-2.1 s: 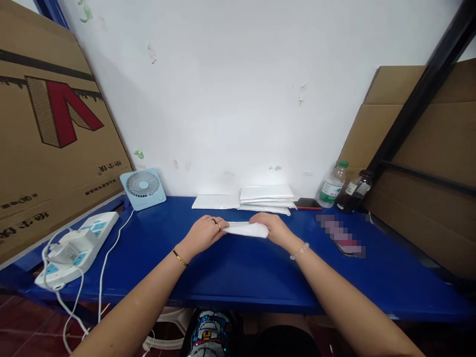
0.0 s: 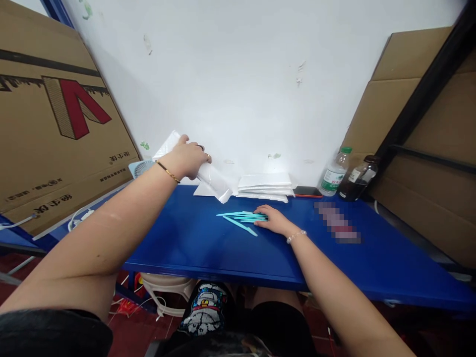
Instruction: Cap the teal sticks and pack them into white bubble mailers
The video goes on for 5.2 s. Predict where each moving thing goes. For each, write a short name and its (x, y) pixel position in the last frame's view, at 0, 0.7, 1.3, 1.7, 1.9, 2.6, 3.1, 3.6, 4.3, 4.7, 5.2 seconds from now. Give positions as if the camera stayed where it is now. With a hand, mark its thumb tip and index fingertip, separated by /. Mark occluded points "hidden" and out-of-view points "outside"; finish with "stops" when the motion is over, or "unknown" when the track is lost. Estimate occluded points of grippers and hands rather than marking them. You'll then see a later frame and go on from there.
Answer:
white bubble mailer: (195, 168) (204, 200) stops
bunch of teal sticks: (244, 218) (229, 209) stops
left hand: (202, 175)/(208, 165) (228, 210)/(231, 210) (235, 214)/(237, 213) (239, 208)/(239, 210) (235, 208)/(236, 209) (238, 212)/(237, 214) (239, 216)/(237, 216) (236, 212)/(234, 214) (236, 215)/(235, 216) (230, 226)/(229, 222) (240, 218)/(237, 219)
right hand: (255, 223)/(253, 215) (270, 208)/(266, 205) (254, 208)/(251, 206) (250, 208)/(250, 209) (252, 208)/(252, 209) (251, 211)/(251, 213) (256, 212)/(257, 212) (257, 211)/(256, 212) (257, 213)/(257, 215) (253, 213)/(253, 214) (253, 216)/(252, 218)

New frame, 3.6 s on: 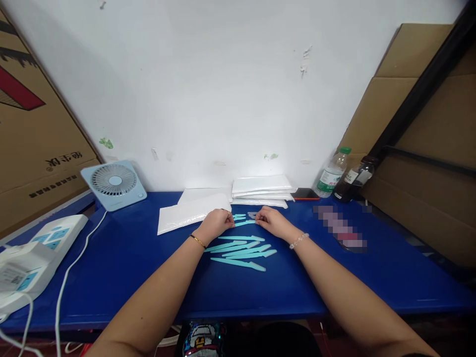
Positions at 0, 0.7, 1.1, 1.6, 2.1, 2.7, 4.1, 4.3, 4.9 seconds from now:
left hand: (234, 225)/(232, 228) (234, 230)/(233, 231) (230, 247)/(227, 241) (240, 234)/(236, 234) (237, 229)/(235, 230) (242, 237)/(240, 236) (244, 242)/(242, 243) (236, 233)/(236, 236) (248, 252)/(244, 248)
right hand: (258, 222)/(257, 224) (259, 225)/(259, 227) (255, 226)/(255, 227) (255, 229)/(254, 233) (256, 226)/(255, 228) (259, 235)/(260, 234) (259, 237)/(261, 237) (261, 229)/(263, 231) (266, 251)/(267, 248)

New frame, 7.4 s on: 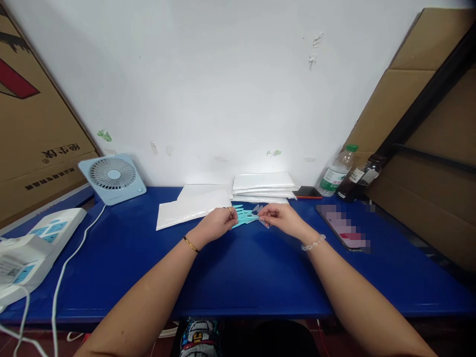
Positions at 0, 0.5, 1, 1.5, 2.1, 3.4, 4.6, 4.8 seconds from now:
left hand: (236, 221)/(236, 224) (239, 231)/(235, 224) (231, 224)/(230, 229) (235, 229)/(235, 233) (236, 226)/(234, 226) (226, 217)/(227, 221) (236, 224)/(235, 223) (229, 221)/(228, 219)
right hand: (261, 219)/(259, 218) (267, 220)/(269, 223) (270, 227)/(266, 227) (260, 230)/(258, 232) (261, 218)/(259, 218) (277, 230)/(277, 228) (268, 215)/(266, 217) (273, 214)/(271, 213)

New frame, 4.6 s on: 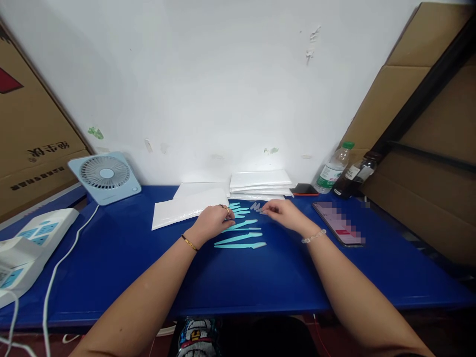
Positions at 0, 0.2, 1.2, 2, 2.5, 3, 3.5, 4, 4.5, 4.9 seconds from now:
left hand: (233, 223)/(232, 222) (226, 219)/(225, 218) (237, 223)/(233, 227) (226, 208)/(226, 212) (230, 209)/(229, 214) (228, 214)/(229, 210) (225, 216)/(225, 219) (226, 217)/(226, 219) (232, 216)/(229, 220) (222, 213)/(225, 206)
right hand: (265, 213)/(263, 215) (270, 212)/(268, 211) (253, 222)/(252, 225) (261, 209)/(258, 209) (258, 209)/(257, 208) (255, 208)/(251, 204) (264, 210)/(257, 206) (258, 215)/(257, 216) (252, 216)/(247, 216) (244, 205)/(240, 204)

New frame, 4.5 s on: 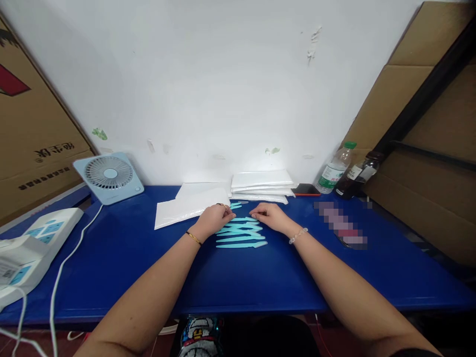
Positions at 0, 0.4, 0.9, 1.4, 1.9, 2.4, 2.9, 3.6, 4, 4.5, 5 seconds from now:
bunch of teal sticks: (241, 234) (241, 234) (241, 234) (241, 234) (241, 234) (241, 234) (241, 234) (241, 234) (241, 232) (244, 232) (243, 219)
left hand: (234, 216)/(231, 219) (224, 212)/(226, 206) (230, 216)/(234, 210) (233, 221)/(231, 223) (236, 220)/(232, 221) (237, 221)/(233, 222) (234, 213)/(232, 211) (231, 214)/(230, 215) (241, 234)/(236, 213) (236, 238)/(236, 233) (208, 217)/(197, 183)
right hand: (253, 216)/(249, 216) (246, 204)/(242, 204) (260, 210)/(258, 198) (259, 214)/(251, 208) (261, 216)/(258, 212) (253, 219)/(253, 219) (258, 210)/(255, 210) (255, 214)/(255, 217) (250, 236)/(245, 214) (252, 238)/(248, 233) (261, 224)/(255, 221)

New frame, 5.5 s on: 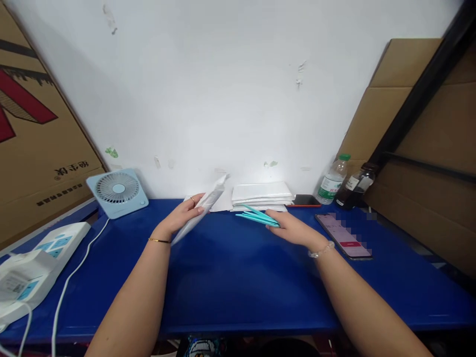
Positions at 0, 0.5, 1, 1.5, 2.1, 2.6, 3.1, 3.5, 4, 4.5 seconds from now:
white bubble mailer: (201, 209) (212, 222) (210, 219) (218, 226) (222, 225) (211, 225) (243, 206) (256, 180) (265, 186) (265, 186)
bunch of teal sticks: (260, 217) (265, 193) (269, 183) (271, 195) (238, 193) hidden hidden hidden hidden hidden
white bubble mailer: (218, 202) (218, 202) (218, 202) (218, 202) (218, 202) (218, 202) (218, 202) (205, 203) (208, 204) (201, 206)
left hand: (205, 208)/(210, 199) (211, 220)/(228, 221) (207, 218)/(226, 220) (222, 228)/(235, 213) (221, 221)/(236, 216) (203, 213)/(232, 216) (225, 224)/(228, 214) (200, 205)/(192, 196) (192, 211)/(179, 203) (178, 211)/(177, 203)
right hand: (270, 227)/(267, 225) (277, 203)/(277, 202) (289, 188)/(285, 186) (292, 195)/(285, 194) (229, 177)/(237, 178) (229, 194)/(220, 191) (266, 170)/(257, 168) (274, 175)/(278, 174) (289, 206)/(291, 204) (281, 209)/(289, 202)

